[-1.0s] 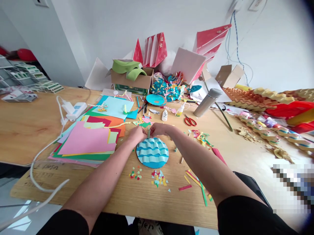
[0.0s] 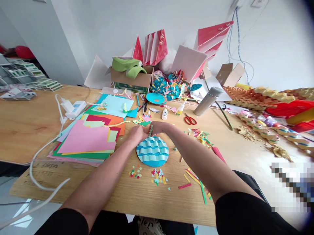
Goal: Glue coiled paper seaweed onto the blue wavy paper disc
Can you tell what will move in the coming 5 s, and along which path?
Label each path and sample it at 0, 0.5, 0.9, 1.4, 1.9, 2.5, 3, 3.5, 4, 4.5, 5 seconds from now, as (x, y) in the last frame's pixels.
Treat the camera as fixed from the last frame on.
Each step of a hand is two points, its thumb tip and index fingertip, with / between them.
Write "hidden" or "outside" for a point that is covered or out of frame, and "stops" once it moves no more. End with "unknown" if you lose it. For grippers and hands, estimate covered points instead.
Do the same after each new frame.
right hand: (151, 138)/(151, 137) (151, 138)/(151, 137) (152, 138)/(151, 137) (152, 137)/(150, 135) (151, 138)/(150, 134) (151, 137)/(150, 135) (151, 137)/(149, 135) (152, 138)/(149, 135) (151, 138)/(150, 136) (151, 138)/(150, 136) (158, 133)/(157, 134)

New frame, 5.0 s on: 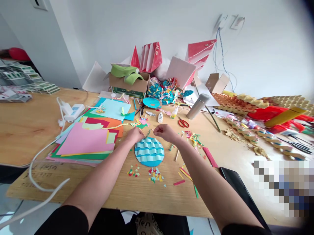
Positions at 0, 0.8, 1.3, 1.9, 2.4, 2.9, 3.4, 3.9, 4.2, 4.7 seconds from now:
left hand: (143, 138)/(142, 138) (144, 134)/(143, 136) (149, 129)/(145, 134) (145, 122)/(145, 134) (147, 136)/(146, 132) (145, 134)/(144, 131) (149, 132)/(145, 130) (139, 115)/(140, 119) (144, 112)/(143, 111) (143, 134)/(145, 125)
right hand: (154, 135)/(153, 135) (162, 146)/(160, 149) (167, 138)/(166, 140) (161, 161)/(160, 140) (161, 159)/(159, 139) (160, 156)/(160, 138) (198, 131)/(195, 132) (202, 132)/(198, 135) (193, 132)/(190, 136) (174, 141)/(176, 147)

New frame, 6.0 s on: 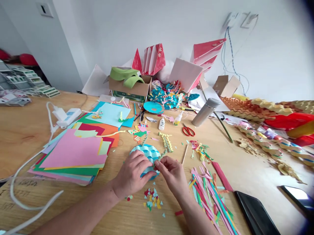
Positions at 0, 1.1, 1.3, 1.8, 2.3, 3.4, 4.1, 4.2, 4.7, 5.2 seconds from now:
green and yellow coiled paper seaweed: (161, 158) (159, 162) (161, 160) (160, 161) (159, 162) (162, 163) (161, 169) (157, 175) (155, 176) (153, 176)
left hand: (156, 171)/(153, 168) (152, 165)/(153, 169) (152, 166)/(153, 166) (151, 165)/(152, 167) (151, 165)/(153, 167) (143, 155)/(147, 154) stops
right hand: (156, 162)/(158, 169) (153, 168)/(154, 169) (154, 165)/(157, 169) (153, 166)/(155, 169) (153, 165)/(157, 170) (156, 165)/(160, 170) (155, 171)/(157, 176) (155, 173)/(154, 178) (155, 175)/(153, 181) (154, 174)/(152, 180)

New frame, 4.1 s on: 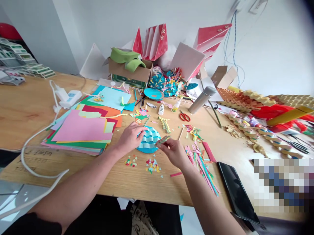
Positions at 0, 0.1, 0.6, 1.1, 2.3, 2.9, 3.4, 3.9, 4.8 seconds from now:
green and yellow coiled paper seaweed: (163, 140) (159, 145) (157, 147) (156, 147) (156, 146) stops
left hand: (144, 132)/(149, 130) (144, 132)/(149, 131) (144, 132)/(149, 131) (144, 132)/(149, 131) (153, 145)/(154, 142) (154, 145)/(153, 147) stops
right hand: (157, 144)/(158, 148) (157, 146)/(155, 151) (156, 148)/(154, 153) (155, 148)/(153, 153) (154, 148)/(154, 153) (154, 147)/(154, 154) (153, 149)/(154, 153) (153, 148)/(155, 154) (153, 149)/(154, 151)

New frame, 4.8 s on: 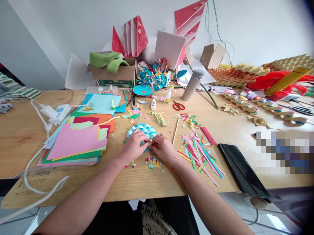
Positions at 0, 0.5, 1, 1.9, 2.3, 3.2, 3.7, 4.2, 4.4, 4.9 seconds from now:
left hand: (149, 142)/(148, 145) (149, 142)/(148, 145) (150, 143)/(149, 144) (133, 129)/(135, 127) (133, 127)/(134, 123) (136, 125)/(136, 126) (135, 126)/(137, 125) (134, 126)/(136, 126) stops

